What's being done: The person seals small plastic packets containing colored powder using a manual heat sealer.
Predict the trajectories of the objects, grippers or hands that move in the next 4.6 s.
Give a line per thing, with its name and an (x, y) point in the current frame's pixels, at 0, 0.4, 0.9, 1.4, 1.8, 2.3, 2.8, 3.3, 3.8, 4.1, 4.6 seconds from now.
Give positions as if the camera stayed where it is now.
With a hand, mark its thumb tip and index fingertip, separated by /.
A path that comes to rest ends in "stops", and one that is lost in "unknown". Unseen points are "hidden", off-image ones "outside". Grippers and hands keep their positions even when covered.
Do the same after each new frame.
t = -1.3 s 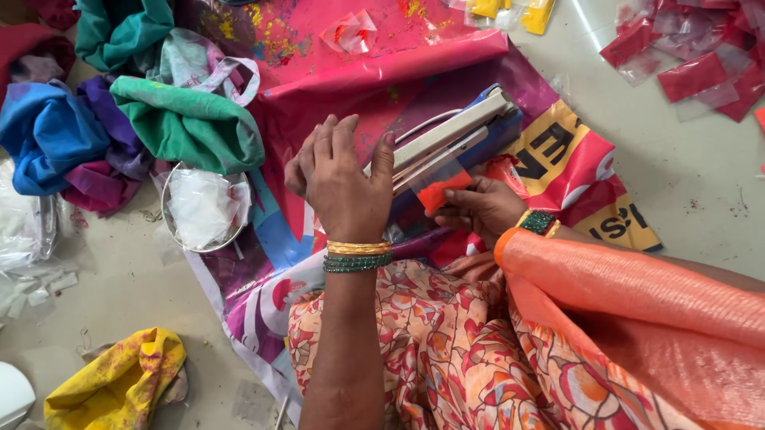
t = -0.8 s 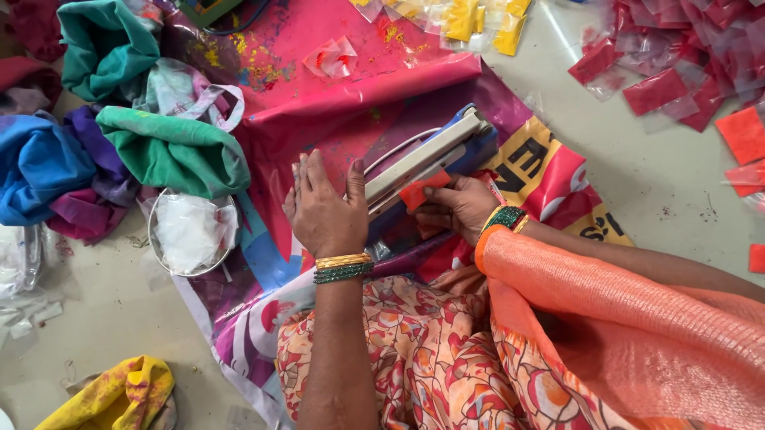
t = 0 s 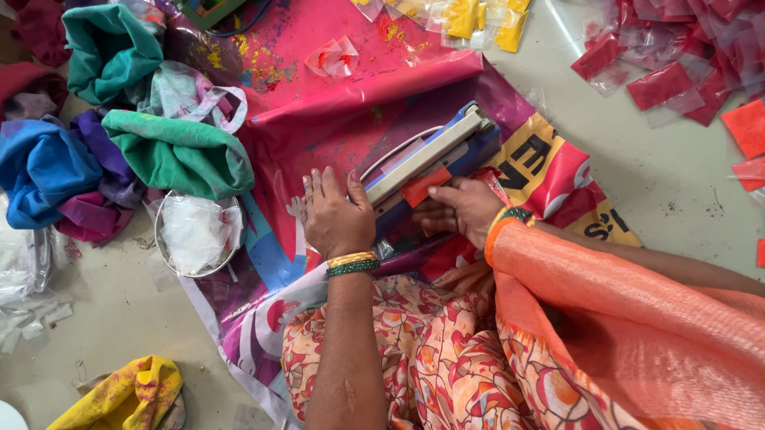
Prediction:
small clear packet of orange powder: (424, 185) (425, 187) (425, 187) (425, 187) (425, 187) (421, 187) (455, 204) (507, 226) (492, 218) (491, 221) (489, 226)
left hand: (351, 174)/(326, 168) (349, 176)/(329, 167) (358, 175)/(326, 161) (419, 221)/(416, 220) (407, 208)/(414, 216) (405, 200)/(406, 205) (430, 219)/(430, 221) (487, 223)/(490, 219) (477, 219)/(475, 215) (484, 231)/(482, 220) (486, 234)/(487, 224)
right hand: (433, 188)/(425, 189) (466, 277)/(457, 280) (465, 284)/(455, 286) (476, 287)/(466, 290) (475, 287)/(456, 289) (475, 289)/(462, 294) (482, 271)/(468, 276) (520, 213)/(515, 210) (507, 227)/(502, 222) (501, 234)/(499, 226) (517, 217)/(505, 222)

